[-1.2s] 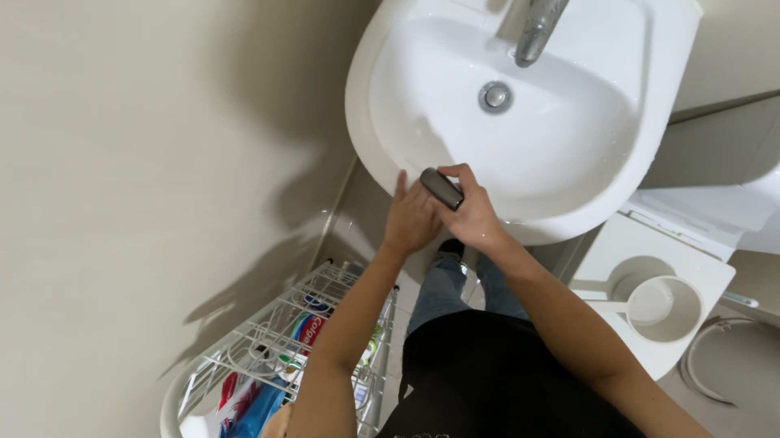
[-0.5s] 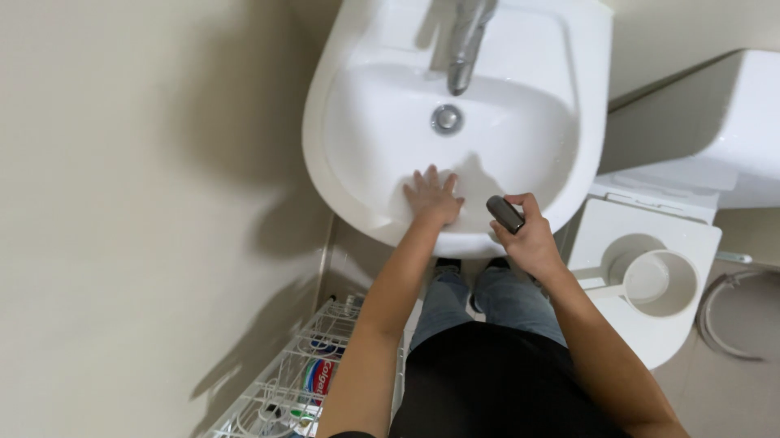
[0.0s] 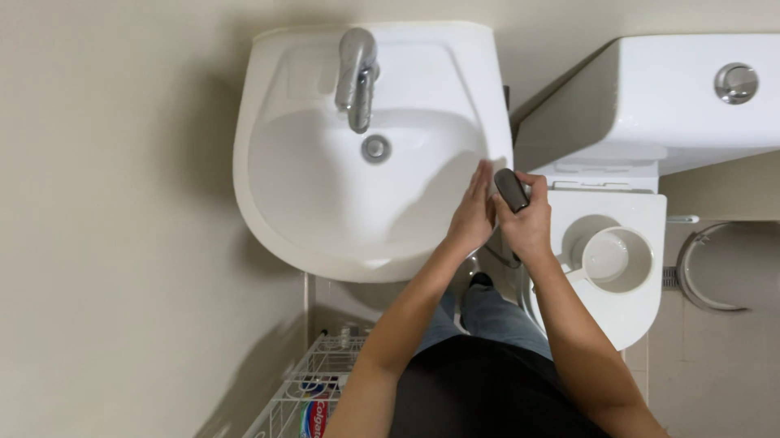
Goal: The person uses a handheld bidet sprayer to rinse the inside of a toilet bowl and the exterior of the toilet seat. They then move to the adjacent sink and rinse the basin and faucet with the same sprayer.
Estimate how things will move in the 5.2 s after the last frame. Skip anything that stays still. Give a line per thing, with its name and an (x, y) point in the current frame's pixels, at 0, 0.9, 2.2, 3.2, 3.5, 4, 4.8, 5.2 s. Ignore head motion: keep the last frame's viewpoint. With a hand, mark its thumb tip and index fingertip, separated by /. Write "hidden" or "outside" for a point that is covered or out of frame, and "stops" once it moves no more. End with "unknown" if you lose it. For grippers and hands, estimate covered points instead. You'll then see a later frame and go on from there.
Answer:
dark gray handheld bidet sprayer: (513, 193) (484, 153) (338, 203) (488, 233) (508, 264) (592, 293) (516, 322) (452, 310)
left hand: (495, 199)/(486, 167) (432, 130)/(431, 114) (334, 224)/(328, 208) (459, 244)/(444, 222) (488, 265)/(481, 231) (582, 331)/(570, 292) (523, 336)/(508, 331) (462, 326)/(456, 326)
right hand: (498, 192)/(520, 172) (469, 164)/(482, 134) (324, 211)/(336, 190) (471, 237)/(489, 215) (493, 267)/(509, 241) (581, 300)/(601, 277) (507, 277)/(512, 303) (453, 278)/(445, 280)

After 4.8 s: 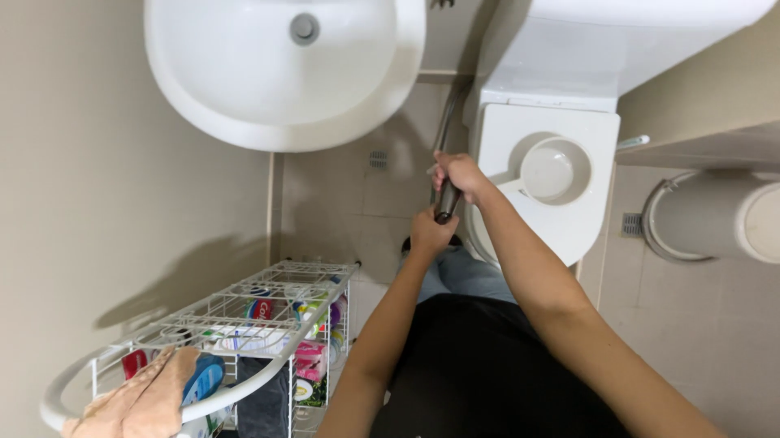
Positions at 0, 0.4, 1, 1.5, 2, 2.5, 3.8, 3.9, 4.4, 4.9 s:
dark gray handheld bidet sprayer: (447, 201) (382, 201) (399, 201) (471, 176) (485, 104) (492, 39) outside outside outside outside
left hand: (455, 217)/(445, 217) (401, 215)/(398, 219) (426, 212)/(406, 207) (486, 198)/(473, 186) (484, 150)/(485, 135) (479, 86)/(480, 88) (475, 33)/(474, 35) (474, 37)/(475, 39) (473, 76)/(475, 79) (486, 136)/(484, 129)
right hand: (435, 150)/(439, 175) (381, 151)/(377, 158) (444, 168)/(437, 168) (468, 196)/(474, 172) (491, 136)/(476, 107) (504, 75)/(506, 54) (463, 29)/(478, 24) (462, 24)/(477, 22) (474, 48)/(484, 59) (487, 153)/(484, 150)

